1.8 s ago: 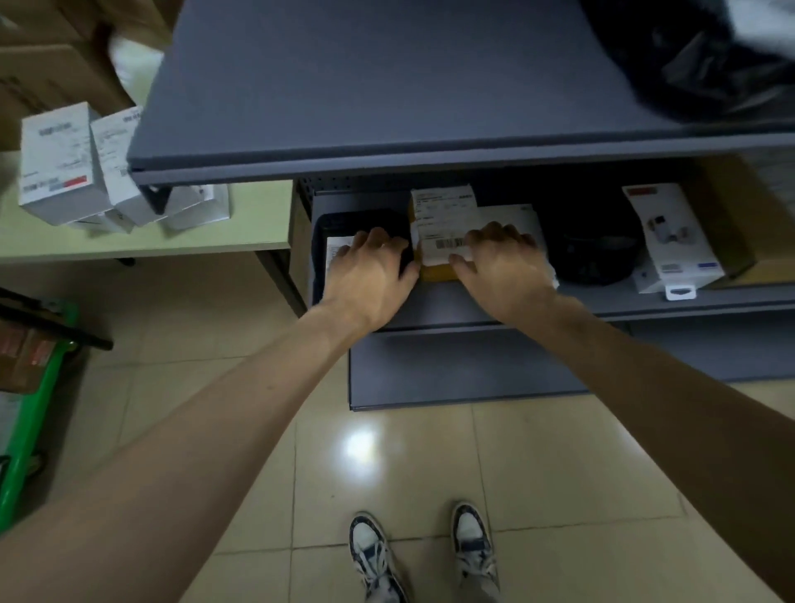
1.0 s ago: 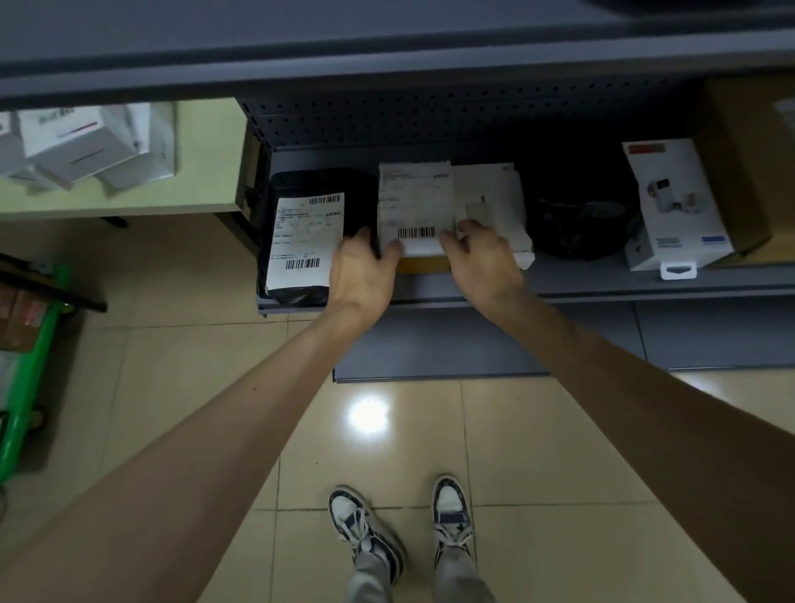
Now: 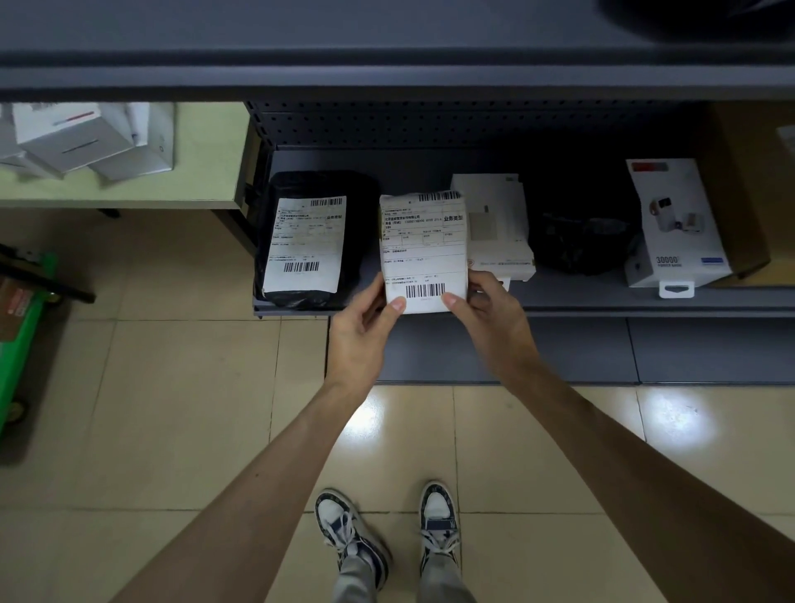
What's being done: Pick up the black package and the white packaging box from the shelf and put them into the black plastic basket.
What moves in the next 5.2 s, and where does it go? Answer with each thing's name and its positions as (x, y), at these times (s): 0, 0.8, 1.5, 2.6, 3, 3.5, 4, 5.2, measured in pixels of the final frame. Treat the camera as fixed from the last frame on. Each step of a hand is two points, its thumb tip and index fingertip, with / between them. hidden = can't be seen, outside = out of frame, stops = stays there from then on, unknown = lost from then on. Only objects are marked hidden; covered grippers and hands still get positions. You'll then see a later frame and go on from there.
small cardboard box with white label: (424, 251) (422, 241) (405, 215) stops
flat white packaging box with hang tab: (493, 224) (493, 224) (493, 224) (493, 224) (493, 224) (521, 216) (534, 218) (516, 266)
left hand: (399, 306)/(389, 273) (399, 284)/(399, 264) (370, 229)/(369, 242) (484, 276)/(471, 254) (476, 292)/(465, 257) (525, 292)/(498, 260) (509, 239)/(500, 260) (479, 303)/(474, 270)
right hand: (448, 298)/(453, 275) (447, 280)/(446, 267) (427, 231)/(441, 241) (499, 264)/(518, 256) (514, 255)/(531, 256) (540, 251)/(543, 254) (537, 249)/(518, 246) (531, 308)/(531, 292)

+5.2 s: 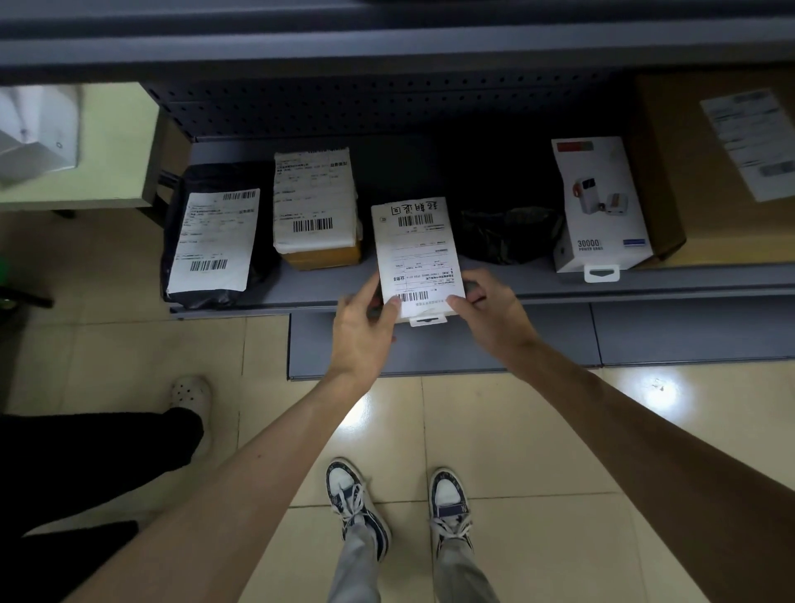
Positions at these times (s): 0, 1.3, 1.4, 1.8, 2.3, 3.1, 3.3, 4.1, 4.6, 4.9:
flat white packaging box with hang tab: (417, 257) (411, 243) (417, 243) (426, 255) (421, 262) (504, 472) hidden hidden hidden hidden
left hand: (396, 296)/(391, 262) (407, 280)/(394, 278) (403, 272)/(398, 263) (388, 254)/(398, 234) (379, 272)/(381, 243) (368, 475)/(376, 352) unknown
right hand: (452, 298)/(454, 282) (454, 292)/(447, 293) (448, 305)/(443, 307) (464, 277)/(456, 268) (460, 287)/(457, 273) (603, 508)/(581, 428) unknown

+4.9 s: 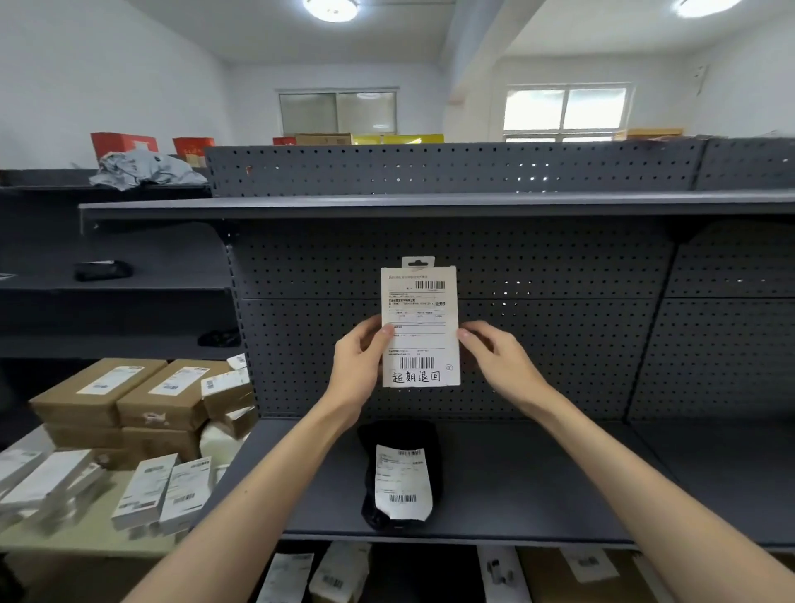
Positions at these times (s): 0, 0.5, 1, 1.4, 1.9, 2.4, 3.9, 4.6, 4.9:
flat white packaging box with hang tab: (420, 326) (581, 314) outside outside outside outside outside outside outside
left hand: (389, 329)/(395, 318) (545, 314)/(552, 304) outside outside outside outside outside outside outside
right hand: (460, 331)/(451, 328) (671, 353)/(695, 370) outside unknown

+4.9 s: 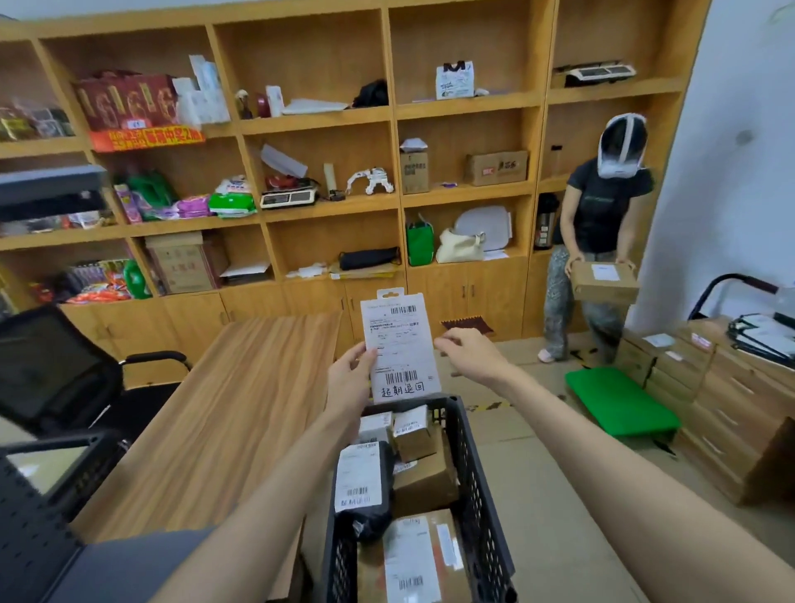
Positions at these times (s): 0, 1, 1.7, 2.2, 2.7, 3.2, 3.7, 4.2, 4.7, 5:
flat white packaging box with hang tab: (400, 347) (426, 478) (444, 515) (440, 510) (440, 510) hidden hidden hidden hidden hidden
left hand: (373, 352)/(377, 342) (408, 497)/(421, 495) (416, 501)/(419, 506) (394, 341)/(387, 344) (228, 341)/(216, 352) outside unknown
right hand: (436, 339)/(436, 347) (448, 496)/(440, 492) (459, 498)/(463, 502) (426, 334)/(438, 340) (281, 328)/(297, 334) outside unknown

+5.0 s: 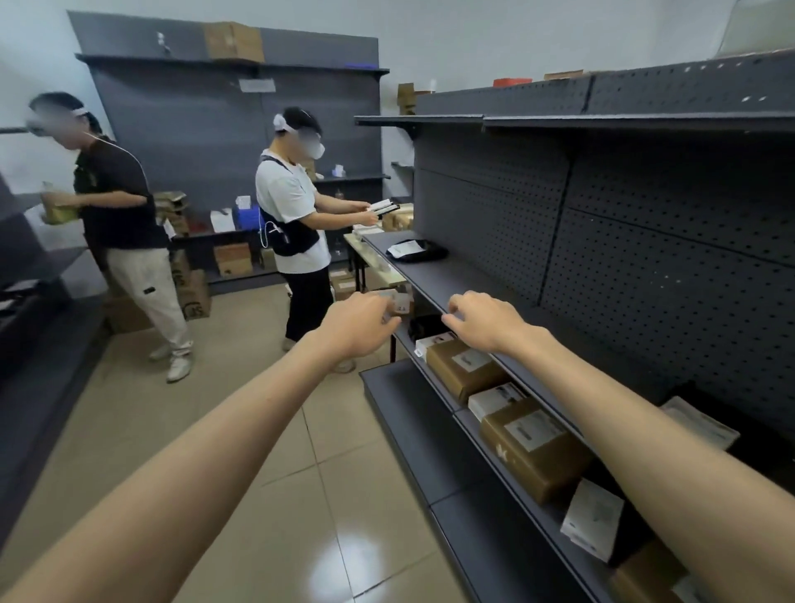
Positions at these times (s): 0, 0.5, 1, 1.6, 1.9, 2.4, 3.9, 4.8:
left hand: (399, 313)/(391, 311) (395, 270)/(389, 271) (358, 255)/(356, 257) (352, 263)/(352, 267) (364, 276)/(362, 278) (384, 299)/(385, 301) (404, 324)/(410, 324) (406, 313)/(416, 309)
right hand: (445, 311)/(452, 314) (414, 267)/(421, 270) (382, 261)/(390, 265) (366, 272)/(374, 278) (382, 286)/(387, 292) (402, 306)/(405, 313) (414, 324)/(421, 328) (413, 321)/(412, 324)

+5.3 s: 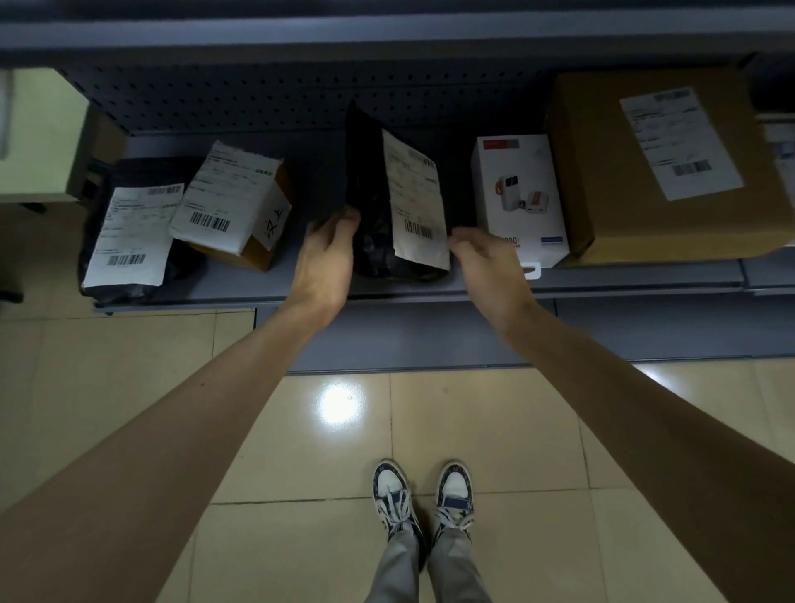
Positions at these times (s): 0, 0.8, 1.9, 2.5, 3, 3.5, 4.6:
black plastic package with label: (400, 199) (412, 250) (412, 248) (391, 193) (397, 191) stops
white power bank box with product picture: (520, 200) (520, 200) (520, 200) (520, 200) (520, 200) (520, 200) (499, 203)
left hand: (351, 210)/(352, 201) (386, 286)/(392, 275) (384, 278)/(385, 287) (365, 212)/(361, 197) (405, 221)/(396, 180) (519, 269)/(510, 229) (528, 264)/(507, 250)
right hand: (456, 240)/(440, 239) (451, 285)/(456, 261) (451, 281)/(450, 274) (423, 219)/(430, 215) (451, 209)/(471, 194) (545, 242)/(555, 241) (558, 246)/(542, 240)

